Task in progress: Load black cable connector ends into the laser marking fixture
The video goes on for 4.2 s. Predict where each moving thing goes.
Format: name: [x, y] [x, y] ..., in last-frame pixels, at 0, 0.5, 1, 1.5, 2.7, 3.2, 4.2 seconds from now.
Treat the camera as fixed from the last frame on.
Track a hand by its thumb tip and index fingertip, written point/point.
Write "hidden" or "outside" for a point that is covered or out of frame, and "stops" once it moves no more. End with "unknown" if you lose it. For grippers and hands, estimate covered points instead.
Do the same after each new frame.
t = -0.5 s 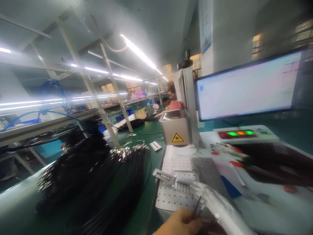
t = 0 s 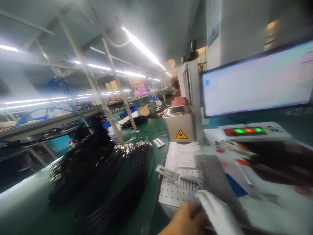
small bunch of black cables with metal connectors: [201, 210] [186, 199] [179, 188] [183, 190] [187, 191] [187, 190] [184, 187]
left hand: [212, 215]/[209, 219] [177, 198]/[177, 205] [181, 194]/[180, 197] [183, 199]/[180, 201] [187, 202]/[185, 204] [187, 201]/[184, 203] [183, 196]/[182, 200]
right hand: [202, 196]/[196, 193] [194, 187]/[186, 182] [203, 192]/[200, 179] [200, 194]/[200, 186] [204, 196]/[197, 190] [202, 194]/[197, 189] [201, 192]/[196, 188]

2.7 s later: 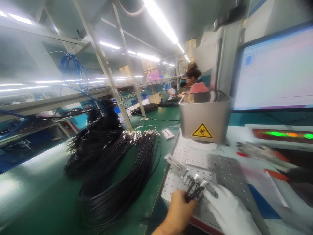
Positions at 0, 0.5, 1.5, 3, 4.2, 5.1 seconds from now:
left hand: [193, 204]/[190, 205] [193, 203]/[190, 205] [189, 196]/[187, 200] [192, 192]/[186, 197] [189, 197]/[191, 199] [185, 192]/[185, 192]
right hand: [213, 202]/[206, 192] [212, 200]/[206, 192] [212, 199]/[205, 191] [213, 202]/[200, 190] [210, 196]/[197, 188] [207, 192]/[196, 189]

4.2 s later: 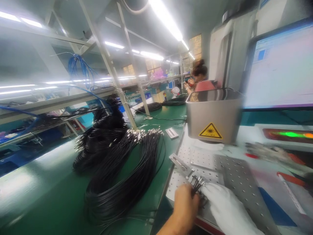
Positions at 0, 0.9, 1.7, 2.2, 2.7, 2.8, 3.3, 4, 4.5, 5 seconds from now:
left hand: [195, 197]/[196, 199] [190, 192]/[191, 191] [192, 192]/[194, 193] [193, 193]/[194, 193] [190, 190]/[190, 186] [191, 191]/[190, 187] [190, 188]/[190, 188] [191, 189]/[192, 188] [188, 184]/[193, 184] [189, 187]/[194, 186]
right hand: [217, 197]/[203, 188] [214, 193]/[203, 189] [211, 192]/[200, 185] [212, 191]/[199, 186] [211, 191]/[199, 185] [211, 191]/[199, 185] [211, 190]/[199, 185] [206, 186]/[194, 182] [204, 186]/[195, 184] [203, 187]/[193, 182]

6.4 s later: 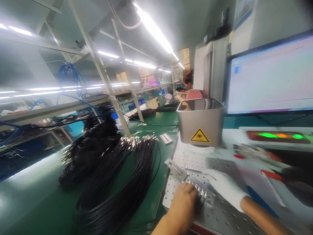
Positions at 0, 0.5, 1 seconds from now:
small bunch of black cables with metal connectors: [199, 198] [191, 190] [189, 190]
left hand: [196, 201]/[199, 198] [212, 213]/[209, 204] [213, 210]/[209, 208]
right hand: [210, 176]/[201, 174] [202, 173]/[201, 181] [193, 173]/[196, 180]

